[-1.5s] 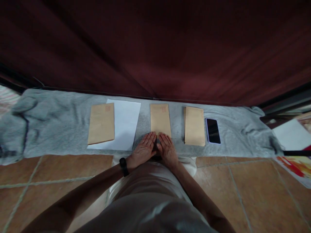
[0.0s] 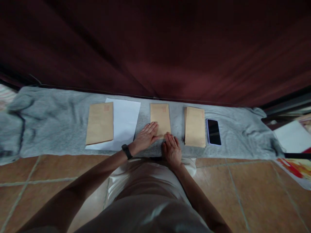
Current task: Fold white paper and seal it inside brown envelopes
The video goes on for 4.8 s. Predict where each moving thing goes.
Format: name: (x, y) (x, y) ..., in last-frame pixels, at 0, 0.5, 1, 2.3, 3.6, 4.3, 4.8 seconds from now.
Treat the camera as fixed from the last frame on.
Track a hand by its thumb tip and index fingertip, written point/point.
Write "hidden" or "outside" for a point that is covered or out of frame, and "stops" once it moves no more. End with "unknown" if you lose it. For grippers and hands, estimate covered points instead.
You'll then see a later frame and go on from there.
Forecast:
brown envelope: (160, 120) (160, 120) (160, 120) (160, 120) (161, 119) (167, 121) (162, 123)
left hand: (158, 138)/(158, 127) (165, 116)/(165, 109) (165, 121)/(166, 112) (156, 137)/(154, 127) (163, 135)/(162, 128) (163, 139)/(161, 138) (159, 138)/(156, 138)
right hand: (165, 144)/(165, 135) (165, 144)/(165, 134) (165, 144)/(165, 134) (165, 144)/(165, 134) (167, 139)/(165, 132) (164, 138)/(160, 144) unknown

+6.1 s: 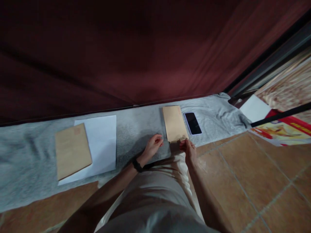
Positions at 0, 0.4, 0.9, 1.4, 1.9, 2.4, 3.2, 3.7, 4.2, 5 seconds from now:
white paper sheet: (95, 147) (95, 147) (95, 147) (95, 147) (93, 145) (135, 142) (135, 140) (134, 140) (135, 132) (136, 134)
left hand: (164, 140)/(163, 138) (148, 148)/(149, 147) (145, 150)/(146, 149) (120, 146)/(115, 138) (108, 148)/(108, 146) (149, 157)/(150, 153) (96, 153)/(99, 148) (103, 146)/(107, 146) (115, 154)/(117, 152) (121, 154)/(122, 149)
right hand: (186, 138)/(182, 143) (160, 143)/(159, 140) (162, 145)/(161, 139) (152, 151)/(148, 146) (150, 149)/(146, 146) (146, 143)/(146, 144) (147, 139)/(146, 138) (144, 141)/(144, 142) (147, 131)/(147, 130) (137, 151)/(134, 143)

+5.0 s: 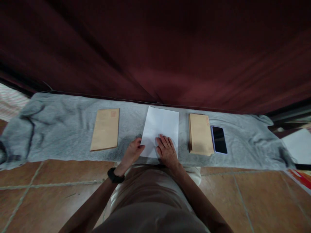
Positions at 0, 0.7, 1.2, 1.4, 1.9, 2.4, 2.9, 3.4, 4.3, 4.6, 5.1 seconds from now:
left hand: (143, 146)/(144, 141) (162, 138)/(164, 129) (161, 120)/(161, 112) (159, 116)/(159, 109) (160, 147)/(163, 138) (160, 148)/(162, 137) (160, 147)/(162, 137) (160, 147)/(162, 137) (147, 144)/(147, 134) (147, 144)/(147, 135) (146, 140)/(143, 132)
right hand: (157, 148)/(156, 140) (161, 148)/(159, 139) (161, 148)/(159, 139) (161, 148)/(159, 139) (166, 142)/(161, 134) (164, 126)/(164, 119) (168, 120)/(170, 114) (162, 141)/(162, 132) (167, 151)/(166, 142) stops

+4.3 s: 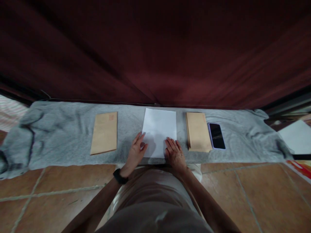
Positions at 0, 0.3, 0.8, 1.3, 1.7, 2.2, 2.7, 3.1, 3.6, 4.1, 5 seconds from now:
white paper sheet: (159, 133) (159, 133) (159, 132) (155, 135) (154, 138) (155, 138) (155, 139) (153, 137) (153, 135) (153, 132) (153, 131)
left hand: (146, 144)/(145, 135) (146, 144)/(145, 136) (145, 140)/(142, 133) (143, 145)/(143, 139) (137, 146)/(139, 143) (141, 156)/(141, 145) (144, 149)/(144, 147) (146, 153)/(146, 147) (141, 141)/(142, 142) (139, 132)/(138, 137) (140, 130)/(138, 128)
right hand: (167, 150)/(165, 141) (167, 151)/(165, 142) (167, 151)/(165, 142) (171, 153)/(166, 144) (167, 160)/(167, 146) (172, 157)/(167, 148) (171, 150)/(169, 150) (172, 143)/(170, 144) (170, 137)/(169, 138) (168, 130)/(169, 133) (167, 131)/(168, 125)

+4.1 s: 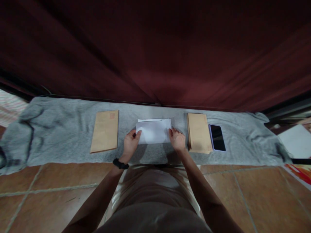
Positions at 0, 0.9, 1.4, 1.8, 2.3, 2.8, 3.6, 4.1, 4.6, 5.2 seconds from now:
left hand: (141, 132)/(139, 137) (141, 129)/(139, 128) (141, 129)/(138, 124) (160, 133)/(160, 125) (155, 133)/(155, 124) (153, 132)/(153, 123) (145, 133)/(141, 124) (162, 137)/(161, 128) (155, 137)/(155, 128) (141, 140)/(139, 131)
right hand: (169, 130)/(170, 133) (168, 132)/(169, 125) (158, 136)/(158, 129) (160, 137)/(159, 129) (158, 133)/(159, 126) (155, 129)/(156, 122) (164, 130)/(169, 122) (165, 130)/(169, 122) (162, 133)/(164, 124) (164, 138)/(168, 129)

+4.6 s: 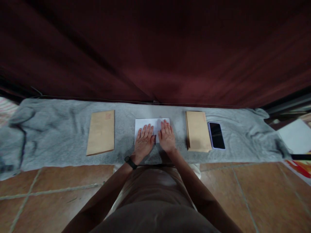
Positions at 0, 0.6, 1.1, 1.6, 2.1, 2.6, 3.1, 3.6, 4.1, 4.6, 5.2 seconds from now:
white paper sheet: (153, 131) (152, 131) (152, 131) (163, 122) (157, 131) stops
left hand: (153, 138)/(153, 127) (139, 140)/(136, 131) (140, 136)/(137, 130) (148, 131)/(146, 126) unknown
right hand: (160, 133)/(162, 124) (162, 138)/(166, 128) (161, 139)/(164, 129) (175, 127)/(167, 124) (165, 142)/(160, 141) (161, 137)/(160, 128) (164, 136)/(168, 128) (154, 130)/(157, 121) (162, 131)/(166, 122) (163, 131)/(166, 122) (158, 135)/(160, 125)

